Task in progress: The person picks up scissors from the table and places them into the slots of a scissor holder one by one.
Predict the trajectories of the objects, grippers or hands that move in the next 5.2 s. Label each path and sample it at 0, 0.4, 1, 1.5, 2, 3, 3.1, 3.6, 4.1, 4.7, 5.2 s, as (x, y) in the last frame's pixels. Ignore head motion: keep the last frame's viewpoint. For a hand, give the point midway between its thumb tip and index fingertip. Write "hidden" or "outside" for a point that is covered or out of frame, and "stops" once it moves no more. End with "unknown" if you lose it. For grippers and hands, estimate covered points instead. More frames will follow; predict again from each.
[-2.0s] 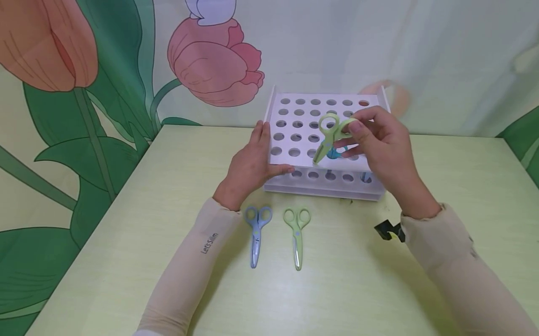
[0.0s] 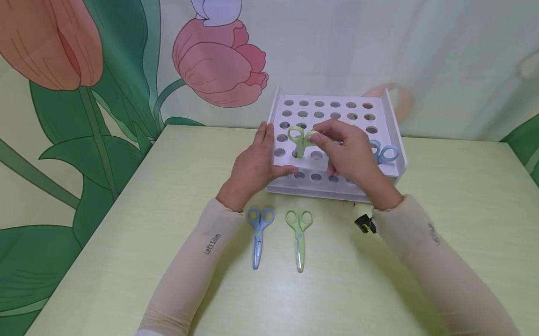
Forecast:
right hand: (307, 138) (304, 142) (302, 146) (300, 147) (305, 144) (316, 179) (316, 180) (309, 189) (308, 198) (307, 210) (307, 215)

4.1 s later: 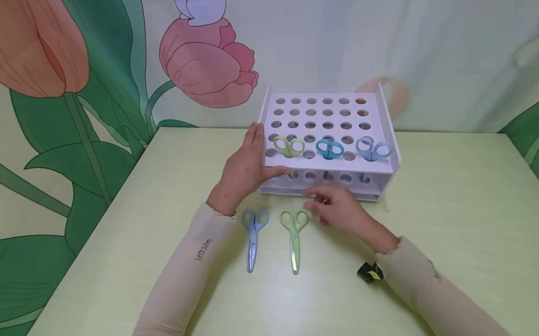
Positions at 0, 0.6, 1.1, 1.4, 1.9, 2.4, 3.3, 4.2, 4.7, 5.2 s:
light green scissors: (294, 237) (294, 237) (294, 237) (294, 238) (293, 240) (293, 239) (303, 217) (314, 202) (321, 191) (349, 163)
right hand: (302, 198) (301, 210) (302, 215) (300, 216) (301, 222) (301, 220) (307, 194) (317, 181) (326, 176) (358, 151)

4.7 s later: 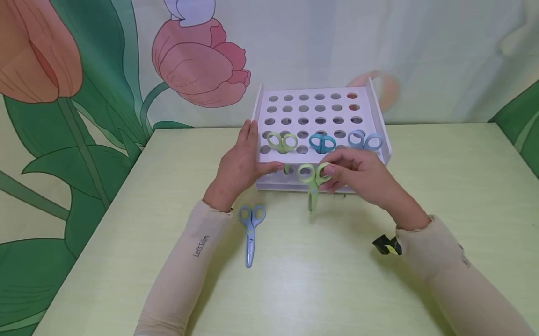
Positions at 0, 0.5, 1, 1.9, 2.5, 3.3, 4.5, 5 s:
light green scissors: (314, 186) (340, 156) (372, 126) (400, 100) (383, 104) (371, 116) (363, 124) (362, 127)
right hand: (319, 170) (349, 145) (388, 119) (418, 95) (395, 96) (378, 108) (367, 118) (363, 121)

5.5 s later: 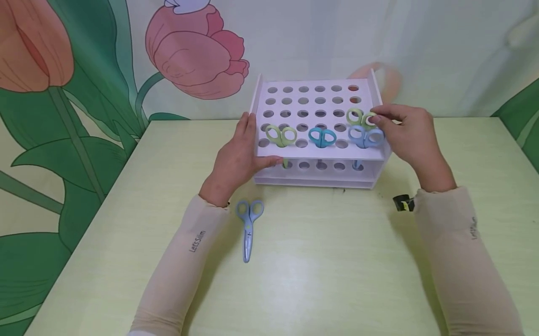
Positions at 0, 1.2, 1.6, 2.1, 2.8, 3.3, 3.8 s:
right hand: (363, 117) (367, 106) (322, 133) (280, 167) (262, 197) (258, 208) (270, 219)

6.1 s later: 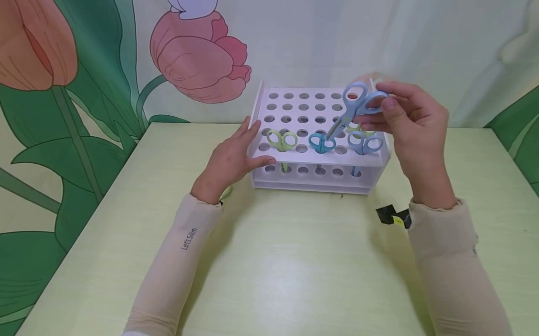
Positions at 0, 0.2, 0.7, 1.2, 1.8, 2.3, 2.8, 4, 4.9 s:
light blue scissors: (349, 113) (351, 111) (339, 114) (335, 116) (325, 125) (323, 128) stops
right hand: (370, 100) (372, 98) (358, 104) (346, 109) (336, 118) (330, 124) (325, 128) (327, 127) (338, 118)

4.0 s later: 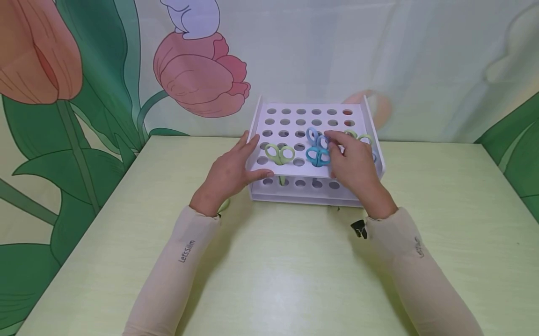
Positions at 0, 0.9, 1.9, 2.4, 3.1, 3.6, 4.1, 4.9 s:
right hand: (323, 140) (334, 132) (358, 121) (356, 141) (352, 151) stops

